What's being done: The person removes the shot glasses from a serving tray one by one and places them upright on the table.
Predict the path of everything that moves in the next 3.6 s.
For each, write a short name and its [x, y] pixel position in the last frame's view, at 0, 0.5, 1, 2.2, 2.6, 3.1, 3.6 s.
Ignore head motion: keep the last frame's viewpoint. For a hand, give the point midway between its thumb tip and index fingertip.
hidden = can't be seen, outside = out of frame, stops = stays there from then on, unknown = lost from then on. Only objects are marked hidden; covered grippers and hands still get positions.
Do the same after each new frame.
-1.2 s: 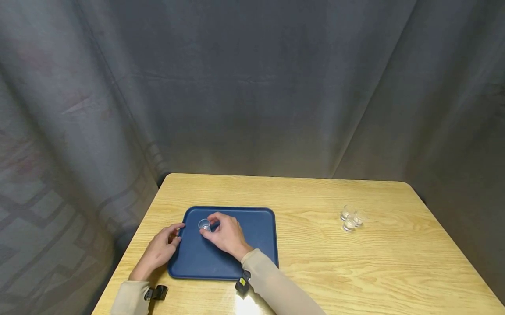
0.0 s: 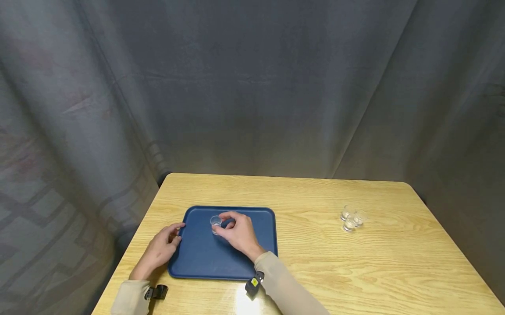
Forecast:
clear shot glass: [216, 223] [229, 222] [243, 224] [307, 222] [330, 220] [363, 217] [365, 227]
right hand: [216, 225] [229, 223] [244, 223] [316, 220] [342, 218] [379, 216] [378, 226]

